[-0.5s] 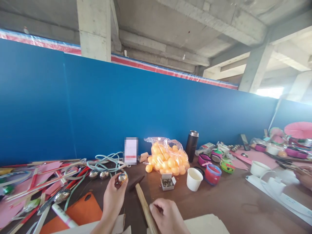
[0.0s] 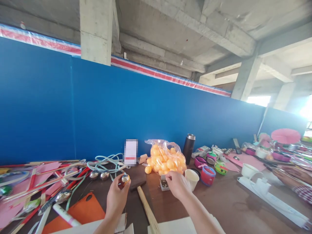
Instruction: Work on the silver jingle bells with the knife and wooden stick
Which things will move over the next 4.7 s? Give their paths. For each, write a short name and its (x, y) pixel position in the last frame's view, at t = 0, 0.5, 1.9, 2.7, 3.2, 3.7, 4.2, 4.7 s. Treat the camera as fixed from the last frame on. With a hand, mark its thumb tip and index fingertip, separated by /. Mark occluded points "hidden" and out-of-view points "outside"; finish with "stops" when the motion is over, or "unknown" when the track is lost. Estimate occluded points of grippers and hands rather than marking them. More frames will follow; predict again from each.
shiny silver and orange ball: (125, 179) (127, 180) (141, 183) (147, 189) stops
left hand: (129, 180)/(125, 176) (131, 181)/(126, 176) (142, 187)/(140, 177) (150, 194)/(148, 183) (150, 195)/(149, 183) (152, 197)/(152, 187) (152, 197)/(152, 188) (152, 197)/(153, 192)
right hand: (169, 178)/(167, 181) (166, 183)/(164, 185) (160, 180)/(160, 182) (153, 186)/(152, 193) (153, 188)/(152, 191) stops

